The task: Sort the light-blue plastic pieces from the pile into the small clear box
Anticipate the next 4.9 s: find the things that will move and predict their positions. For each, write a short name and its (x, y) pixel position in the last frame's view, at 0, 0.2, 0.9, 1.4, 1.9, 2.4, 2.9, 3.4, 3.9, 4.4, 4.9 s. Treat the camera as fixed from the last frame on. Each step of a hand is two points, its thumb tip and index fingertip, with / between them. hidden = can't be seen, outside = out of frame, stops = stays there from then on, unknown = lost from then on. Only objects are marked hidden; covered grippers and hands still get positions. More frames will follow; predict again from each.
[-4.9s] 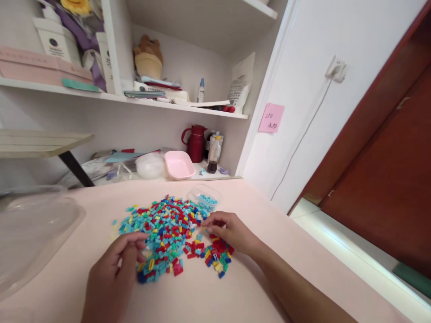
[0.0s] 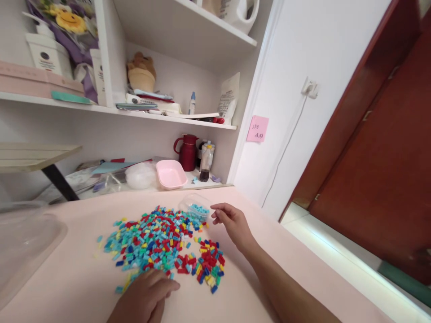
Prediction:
left hand: (163, 293)/(178, 290) (165, 295)/(179, 292) (162, 297)/(179, 296) (163, 298)/(180, 296) (163, 299)/(180, 301) (165, 304)/(182, 303) (164, 303)/(183, 305) (163, 303)/(182, 305) (158, 284)/(171, 284) (170, 286)/(173, 273) (171, 288)/(173, 293)
right hand: (217, 210)/(211, 210) (207, 227)/(199, 228) (196, 255)/(186, 255) (205, 237)/(201, 237) (220, 205)/(220, 197) (199, 251)/(192, 255) (188, 290)/(185, 269) (187, 276)/(187, 275) (176, 283)/(175, 282) (179, 269)/(179, 270) (176, 284)/(172, 285)

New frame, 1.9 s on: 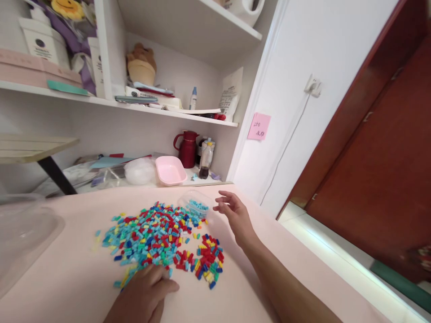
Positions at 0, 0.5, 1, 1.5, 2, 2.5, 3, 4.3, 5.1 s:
light-blue plastic brick: hidden hidden hidden hidden hidden (169, 278) (171, 276) (203, 213) hidden
left hand: (162, 293)/(179, 295) (163, 297)/(180, 297) (163, 297)/(182, 299) (162, 297)/(180, 299) (156, 278)/(170, 279) (169, 280)/(172, 268) (170, 282)/(172, 287) (168, 275)/(161, 300) (153, 262)/(153, 279)
right hand: (221, 202)/(220, 193) (198, 246)/(191, 250) (186, 284)/(184, 264) (186, 271)/(186, 270) (175, 277)/(173, 276) (178, 264)/(178, 265) (175, 279)/(172, 279) (206, 215)/(200, 215) (177, 280)/(172, 283)

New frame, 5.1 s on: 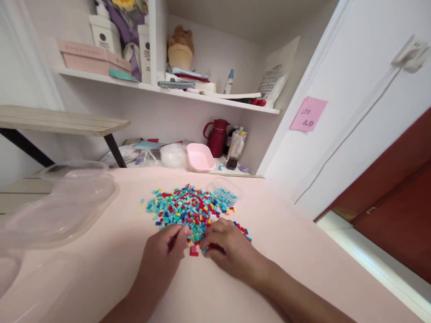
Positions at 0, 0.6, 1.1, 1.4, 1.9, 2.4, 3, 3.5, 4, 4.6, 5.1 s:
light-blue plastic brick: (204, 251) (238, 196) hidden hidden hidden hidden hidden hidden hidden hidden hidden
light-blue plastic brick: hidden hidden hidden hidden hidden (211, 225) (238, 192) hidden hidden hidden hidden
left hand: (189, 231)/(187, 245) (187, 226)/(185, 240) (186, 225)/(183, 239) (187, 225)/(183, 243) (187, 225)/(184, 244) (191, 227)/(188, 243) (191, 227)/(187, 243) (174, 217)/(173, 223) (156, 212)/(159, 217) (168, 212)/(173, 217) (162, 210)/(165, 222)
right hand: (207, 252)/(203, 253) (240, 196)/(236, 196) (225, 219)/(219, 219) (210, 244)/(205, 235) (214, 235)/(205, 231) (217, 237)/(210, 234) (238, 194)/(237, 192) (244, 203)/(238, 205) (235, 220)/(233, 229) (192, 278)/(172, 276) (219, 232)/(207, 227)

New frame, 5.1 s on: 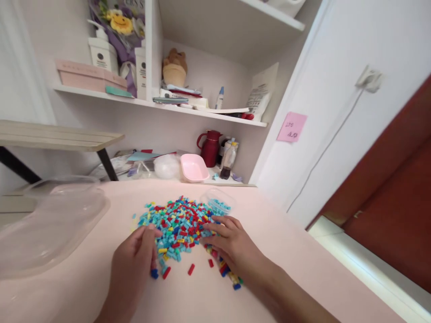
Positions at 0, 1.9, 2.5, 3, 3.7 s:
right hand: (215, 246)/(203, 241) (221, 246)/(208, 243) (223, 251)/(210, 252) (230, 254)/(220, 251) (226, 246)/(221, 247)

